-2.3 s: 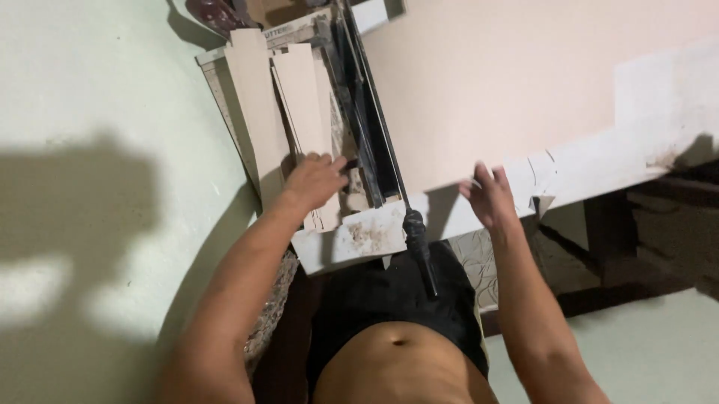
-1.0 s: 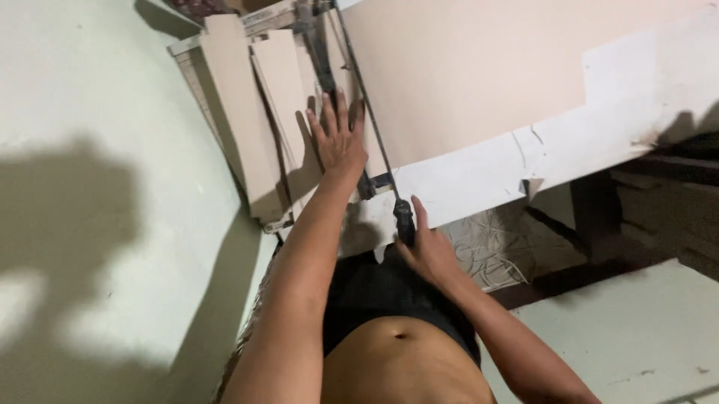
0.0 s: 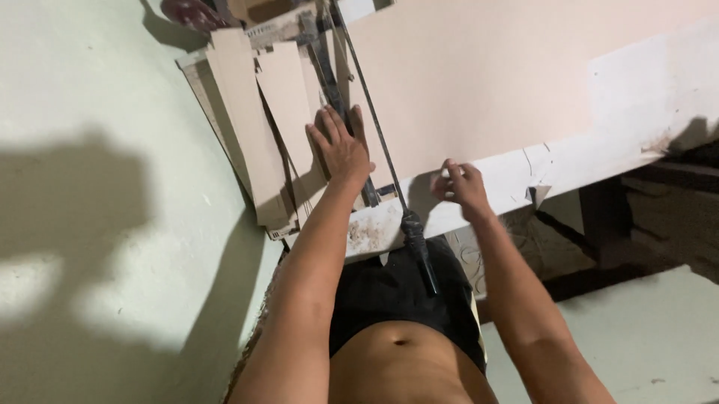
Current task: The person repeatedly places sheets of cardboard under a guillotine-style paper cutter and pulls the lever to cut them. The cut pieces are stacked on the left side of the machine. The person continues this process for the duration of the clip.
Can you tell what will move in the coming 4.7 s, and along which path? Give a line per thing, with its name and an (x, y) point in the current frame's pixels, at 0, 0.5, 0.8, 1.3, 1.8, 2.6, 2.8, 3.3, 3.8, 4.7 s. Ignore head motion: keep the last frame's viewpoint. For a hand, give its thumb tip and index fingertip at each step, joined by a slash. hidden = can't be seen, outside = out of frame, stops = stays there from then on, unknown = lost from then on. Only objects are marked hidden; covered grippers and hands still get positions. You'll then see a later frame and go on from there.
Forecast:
beige cardboard sheet: (474, 81) (459, 86) (465, 81) (459, 94) (442, 84) (447, 76) (447, 76) (436, 87) (430, 86) (422, 88)
beige cardboard strip: hidden hidden (362, 120) (299, 119) hidden hidden hidden hidden hidden hidden
beige cardboard strip: hidden hidden hidden hidden hidden (362, 111) (329, 132) (299, 124) hidden hidden
left hand: (375, 170)/(354, 112) (373, 171)/(358, 112) (377, 157)/(381, 158) (346, 174)/(352, 153) (369, 168)/(352, 112) (381, 176)/(375, 158) (363, 198)/(361, 202) (372, 167)/(354, 115) (362, 169)/(352, 114) (357, 164)/(353, 133)
right hand: (446, 166)/(447, 169) (405, 239)/(414, 202) (442, 208)/(456, 191) (451, 173)/(456, 173) (412, 236)/(426, 190) (419, 236)/(442, 201) (459, 163)/(469, 167) (431, 167)/(434, 168) (400, 230)/(410, 199) (428, 167)/(431, 165)

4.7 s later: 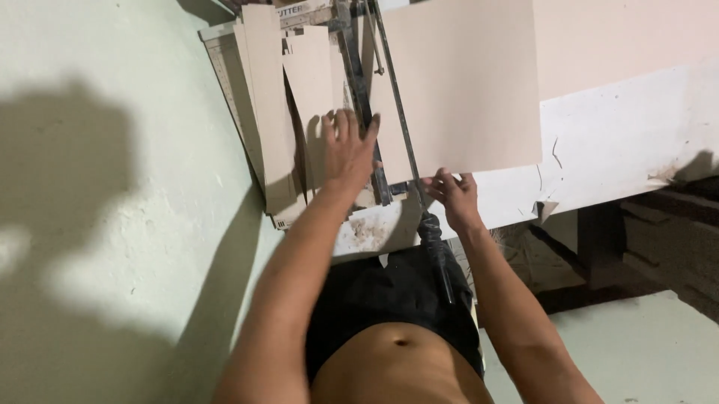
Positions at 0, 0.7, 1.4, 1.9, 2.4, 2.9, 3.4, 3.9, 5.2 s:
black-handled cutter lever: (412, 157) (403, 146) (413, 158) (413, 158) (407, 156) (411, 157) (411, 157) (404, 151) (414, 154)
beige cardboard sheet: (452, 88) (450, 78) (459, 102) (438, 85) (443, 84) (448, 91) (428, 83) (427, 89) (418, 102)
left hand: (376, 158)/(375, 125) (385, 161)/(376, 100) (340, 172)/(349, 165) (384, 157)/(374, 103) (388, 158)/(379, 109) (347, 180)/(350, 176) (385, 155)/(374, 99) (382, 157)/(378, 99) (387, 151)/(378, 115)
right hand: (443, 169)/(445, 167) (406, 223)/(422, 199) (461, 178)/(466, 181) (429, 181)/(434, 182) (412, 240)/(431, 204) (472, 168)/(473, 174) (441, 165)/(439, 176) (411, 232)/(427, 200) (465, 166)/(470, 145)

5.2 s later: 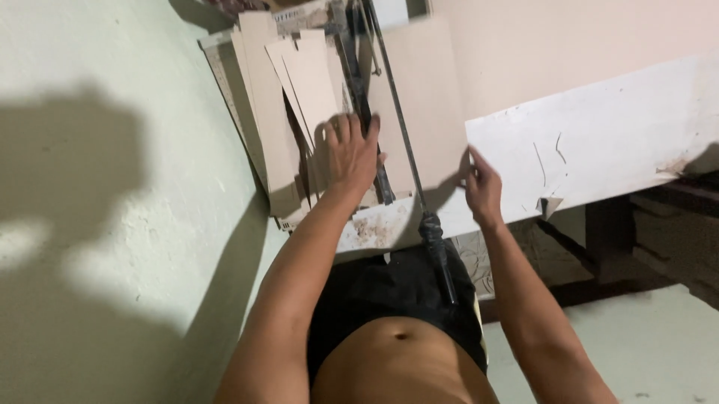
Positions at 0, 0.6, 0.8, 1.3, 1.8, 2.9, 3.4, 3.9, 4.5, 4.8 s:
beige cardboard sheet: (416, 107) (412, 93) (410, 99) (414, 106) (421, 101) (407, 107) (414, 107) (413, 100) (386, 108) (390, 100)
beige cardboard strip: hidden hidden hidden hidden (370, 123) (323, 111) hidden hidden hidden hidden
beige cardboard strip: hidden hidden hidden hidden hidden hidden (376, 115) (319, 121) (312, 119) hidden
left hand: (385, 157)/(374, 122) (381, 166)/(368, 109) (382, 167)/(369, 108) (384, 167)/(371, 110) (382, 190)/(383, 191) (386, 173)/(374, 112) (407, 179)/(401, 178) (337, 194)/(347, 184) (387, 169)/(372, 114) (384, 169)/(371, 112)
right hand: (464, 169)/(468, 148) (397, 264)/(431, 207) (409, 258)/(425, 213) (406, 235)/(418, 206) (436, 180)/(466, 152) (412, 250)/(427, 212) (428, 205)/(437, 193) (438, 158)/(446, 150) (415, 162)/(417, 140) (403, 246)/(434, 199)

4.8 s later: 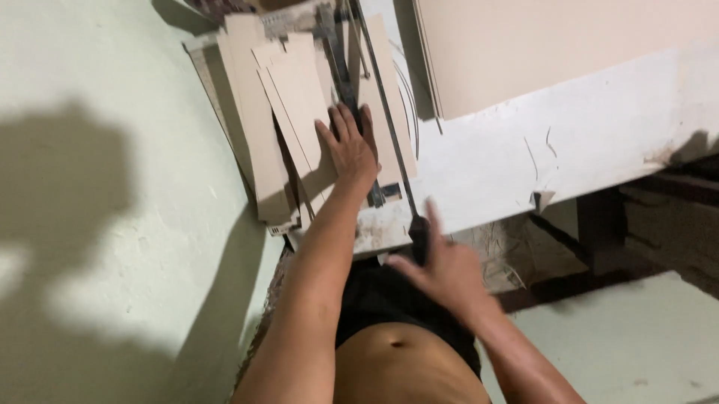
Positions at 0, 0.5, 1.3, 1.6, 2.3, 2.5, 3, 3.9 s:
black-handled cutter lever: (399, 155) (397, 160) (399, 161) (399, 161) (399, 161) (389, 159) (404, 181) (392, 228)
beige cardboard sheet: (380, 101) (389, 100) (407, 104) (373, 115) (374, 111) (365, 113) (373, 123) (248, 159)
beige cardboard strip: hidden (367, 108) (307, 125) (307, 123) hidden hidden hidden hidden
left hand: (377, 170)/(362, 114) (385, 162)/(393, 139) (334, 190)/(348, 177) (349, 185)/(360, 168) (368, 166)/(362, 110) (373, 169)/(361, 110) (388, 168)/(387, 156) (280, 170)/(263, 148)
right hand: (399, 247)/(428, 198) (416, 237)/(424, 216) (410, 160)/(415, 142) (401, 165)/(398, 149) (403, 238)/(421, 193) (404, 242)/(411, 205) (419, 277)/(431, 223) (433, 308)/(426, 245)

